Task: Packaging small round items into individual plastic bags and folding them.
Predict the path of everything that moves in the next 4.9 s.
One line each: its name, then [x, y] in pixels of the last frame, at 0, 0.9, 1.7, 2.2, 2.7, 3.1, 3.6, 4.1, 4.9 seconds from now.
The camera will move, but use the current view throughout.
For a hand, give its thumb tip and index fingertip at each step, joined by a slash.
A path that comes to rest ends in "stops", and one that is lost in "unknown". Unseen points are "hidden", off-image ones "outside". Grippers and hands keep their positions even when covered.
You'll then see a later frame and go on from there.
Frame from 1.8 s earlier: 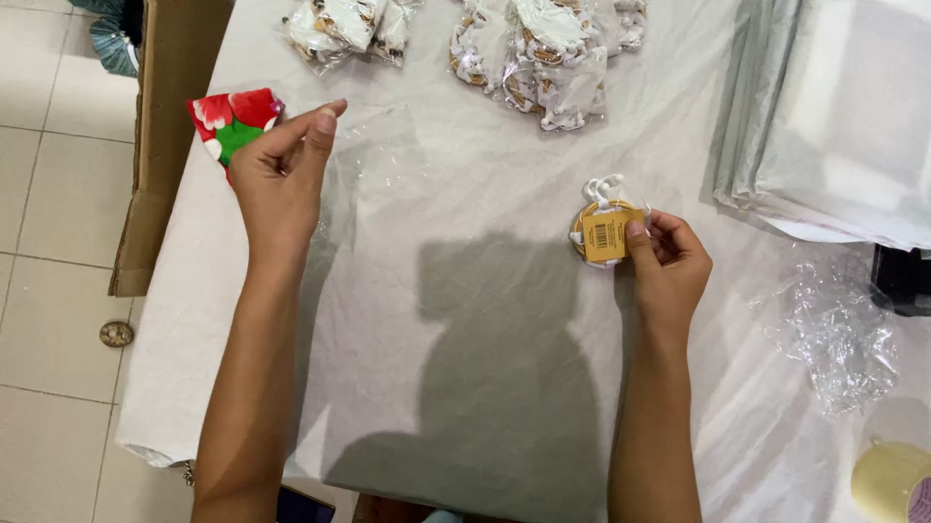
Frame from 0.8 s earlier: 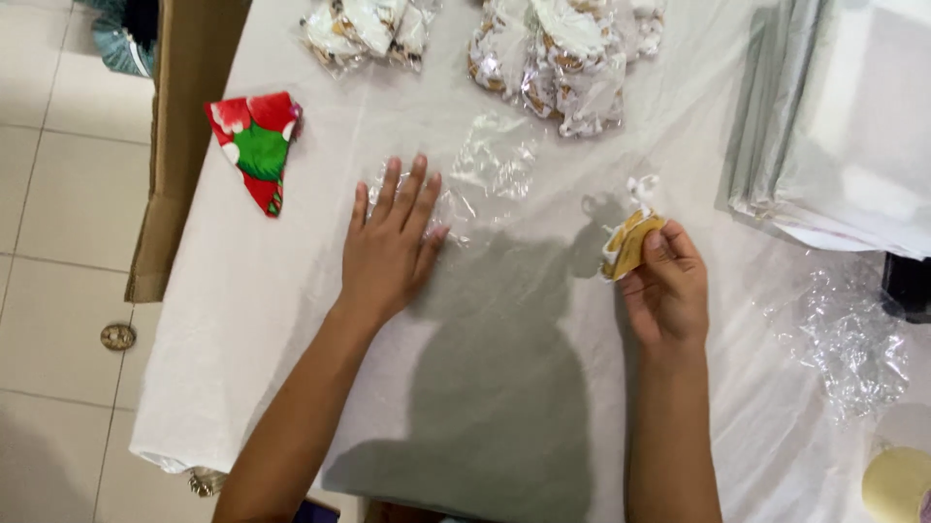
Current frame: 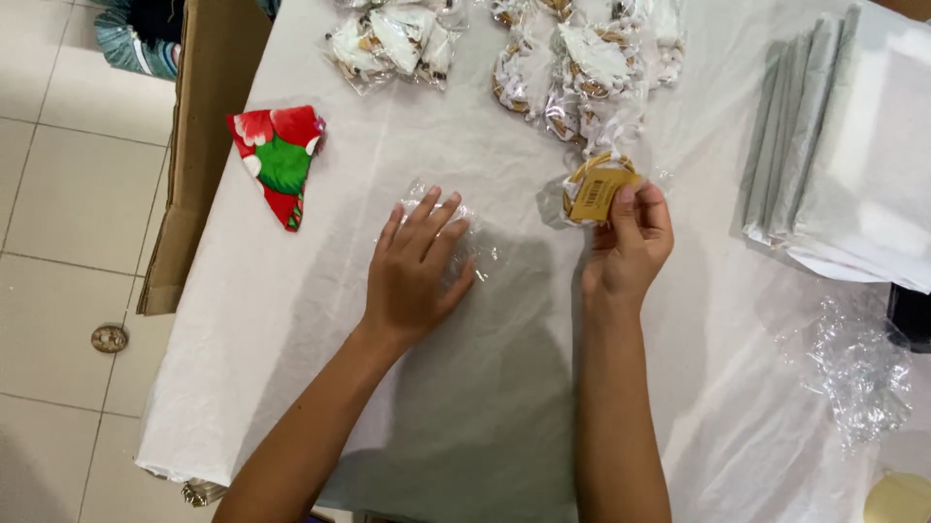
round white-corded item with yellow tag: [599, 189] [506, 256] [497, 287] [503, 279] [504, 273] [503, 275] [493, 277] [490, 279] [491, 288]
small clear plastic bag: [448, 235] [430, 221] [433, 218] [446, 231] [452, 246] [457, 262] [453, 279] [427, 293] [433, 296]
left hand: [468, 260]/[466, 222] [457, 248]/[450, 255] [458, 248]/[453, 254] [475, 257]/[467, 266] [484, 303]/[480, 242] [468, 311]/[488, 234] [482, 317]/[476, 222] [447, 273]/[454, 205] [445, 245]/[450, 226]
right hand: [628, 188]/[629, 188] [525, 250]/[542, 249] [505, 268]/[511, 261] [514, 259]/[524, 253] [517, 254]/[530, 252] [515, 253]/[529, 251] [507, 255]/[519, 255] [503, 261]/[513, 257] [502, 272]/[511, 264]

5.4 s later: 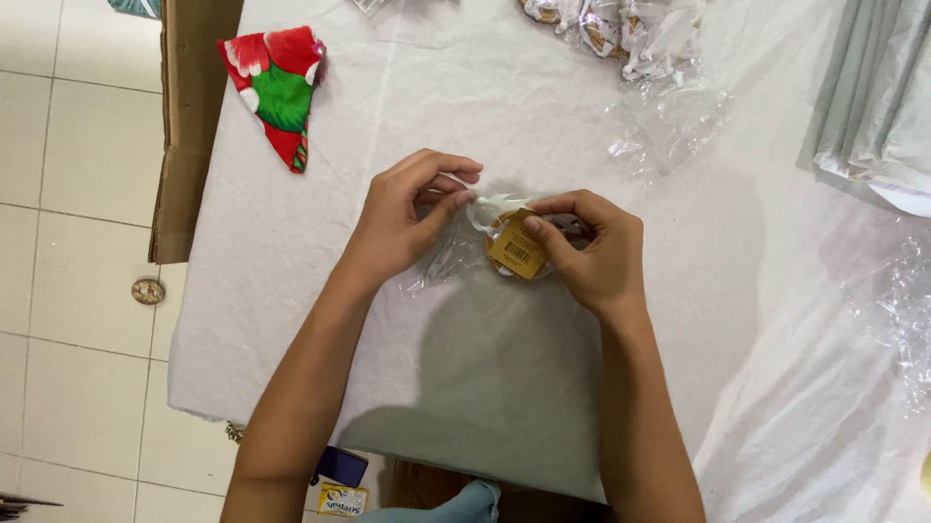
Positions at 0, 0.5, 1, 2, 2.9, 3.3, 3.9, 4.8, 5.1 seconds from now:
small clear plastic bag: [452, 244] [454, 257] [455, 265] [453, 266] [449, 263] [461, 262] [466, 270] [470, 274] [478, 268]
left hand: [470, 191]/[476, 165] [483, 209]/[495, 182] [487, 243]/[503, 191] [482, 250]/[499, 195] [469, 242]/[496, 186] [479, 234]/[499, 184] [507, 252]/[511, 193] [511, 257]/[506, 233] [517, 260]/[513, 230]
right hand: [523, 219]/[531, 207] [522, 218]/[530, 206] [530, 214]/[537, 203] [528, 221]/[524, 207] [537, 217]/[532, 202] [540, 214]/[534, 201] [526, 220]/[532, 203] [522, 221]/[512, 206] [527, 230]/[527, 223]

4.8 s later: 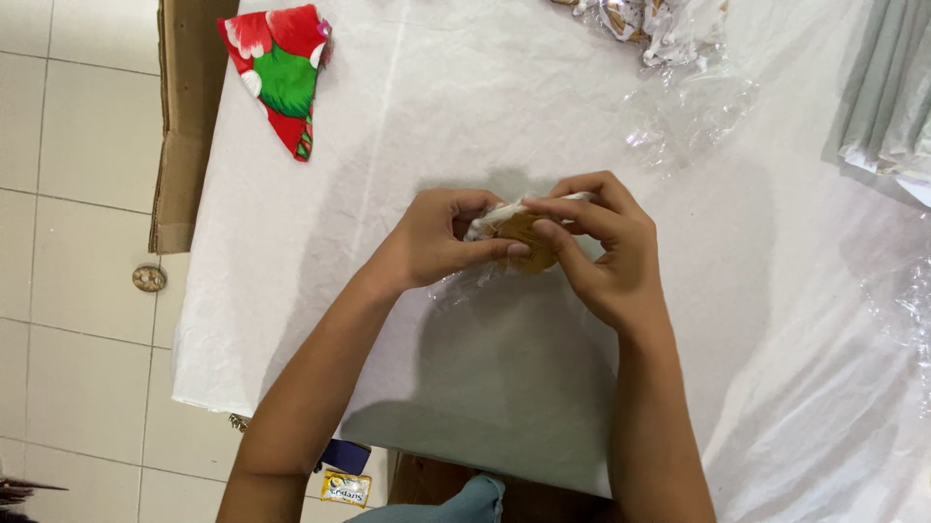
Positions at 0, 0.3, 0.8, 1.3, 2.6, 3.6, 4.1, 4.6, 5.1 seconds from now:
round white-corded item with yellow tag: [524, 237] [520, 237] [513, 238] [521, 235] [510, 238] [501, 252] stops
small clear plastic bag: [482, 267] [491, 262] [501, 250] [517, 232] [508, 228] [498, 238] [505, 230] [506, 240] [505, 239]
left hand: [525, 250]/[519, 225] [531, 253]/[527, 223] [533, 252]/[535, 211] [512, 191]/[535, 194] [500, 176]/[520, 175] [491, 174]/[523, 173] [480, 168]/[516, 170] [494, 185]/[530, 179] [478, 171]/[514, 170]
right hand: [539, 213]/[528, 198] [543, 223]/[544, 215] [530, 210]/[531, 213] [531, 202]/[542, 188] [505, 220]/[503, 212] [487, 233]/[498, 205] [495, 229]/[511, 216] [484, 232]/[492, 211] [492, 226]/[519, 233]

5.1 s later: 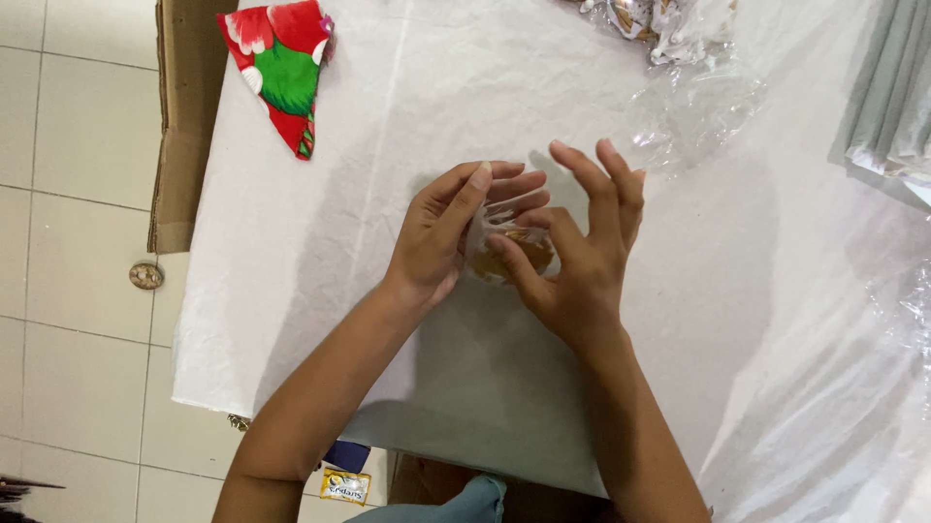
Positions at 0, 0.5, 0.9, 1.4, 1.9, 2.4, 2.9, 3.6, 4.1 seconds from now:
round white-corded item with yellow tag: [512, 253] [511, 254] [504, 268] [520, 270] [530, 269] [534, 261] [527, 255] [532, 264] [531, 255]
small clear plastic bag: [511, 240] [509, 241] [506, 250] [522, 260] [534, 260] [534, 254] [524, 244] [532, 250] [533, 242]
left hand: [484, 171]/[520, 170] [482, 169]/[520, 171] [485, 175]/[520, 177] [521, 206]/[549, 211] [516, 199]/[556, 216] [518, 199]/[541, 223] [507, 192]/[540, 195] [512, 194]/[543, 192] [499, 180]/[533, 184]
right hand: [496, 226]/[524, 233] [494, 229]/[520, 231] [499, 232]/[507, 239] [526, 218]/[524, 233] [523, 223]/[520, 208] [518, 218]/[523, 225] [515, 216]/[532, 231] [504, 231]/[533, 238] [550, 208]/[566, 212]

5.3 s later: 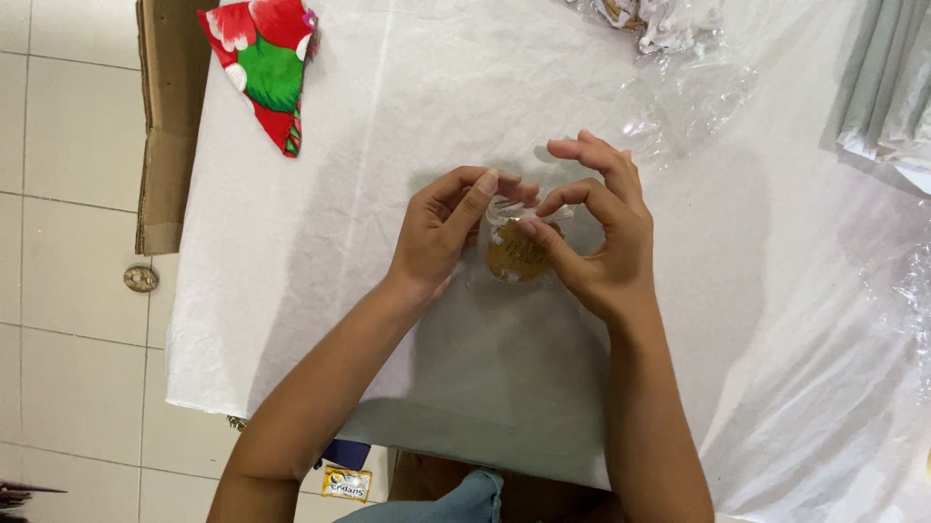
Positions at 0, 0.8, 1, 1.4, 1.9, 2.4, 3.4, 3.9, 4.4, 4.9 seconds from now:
round white-corded item with yellow tag: [518, 248] [507, 250] [513, 248] [518, 241] [519, 248] [526, 242] [533, 229] [560, 205] [522, 224] [522, 230]
small clear plastic bag: [521, 237] [512, 229] [516, 229] [520, 230] [519, 237] [524, 231] [533, 219] [561, 196] [523, 216] [523, 221]
left hand: [490, 179]/[517, 185] [484, 175]/[509, 180] [484, 172]/[512, 178] [521, 204]/[526, 166] [515, 193]/[524, 176] [512, 193]/[522, 166] [527, 215]/[528, 166] [511, 245]/[522, 190] [509, 194]/[511, 165] [513, 196]/[510, 175]
right hand: [523, 218]/[544, 215] [518, 222]/[536, 222] [512, 226]/[514, 202] [529, 207]/[590, 125] [542, 200]/[559, 182] [554, 200]/[562, 188] [555, 203]/[568, 186] [600, 184]/[614, 170] [555, 200]/[563, 173] [562, 187]/[567, 182]

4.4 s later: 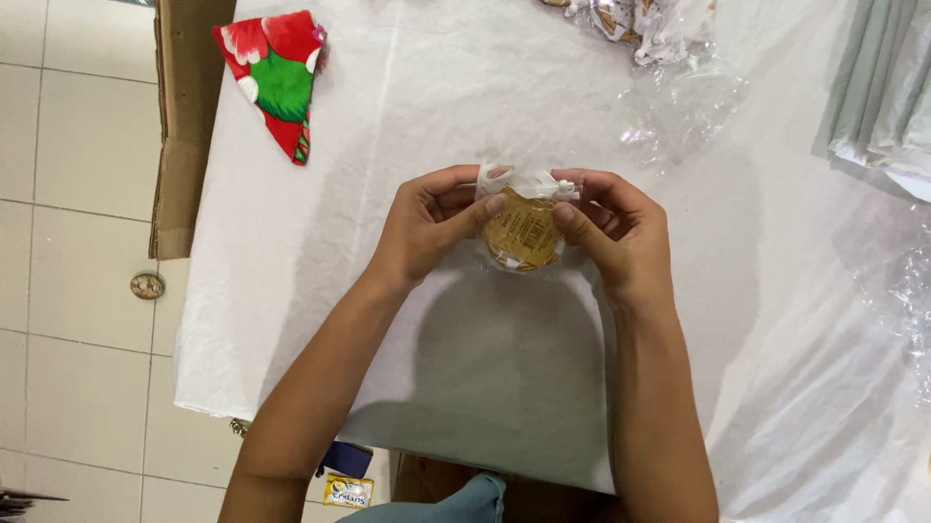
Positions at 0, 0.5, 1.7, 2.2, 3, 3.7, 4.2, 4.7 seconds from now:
round white-corded item with yellow tag: [522, 228] [523, 234] [517, 252] [528, 247] [525, 231] stops
small clear plastic bag: [524, 221] [523, 225] [518, 249] [529, 244] [525, 230] [530, 233] [526, 236] [523, 238]
left hand: [509, 199]/[511, 172] [513, 202]/[510, 181] [512, 209]/[504, 210] [497, 202]/[507, 195] [508, 216]/[495, 197] [504, 215]/[489, 208] [487, 213]/[477, 208] [492, 198]/[499, 148]
right hand: [554, 205]/[562, 179] [561, 193]/[565, 188] [561, 240]/[545, 231] [575, 227]/[565, 223] [557, 217]/[571, 206] [561, 222]/[568, 187] [562, 229]/[566, 221] [567, 235]/[568, 232]

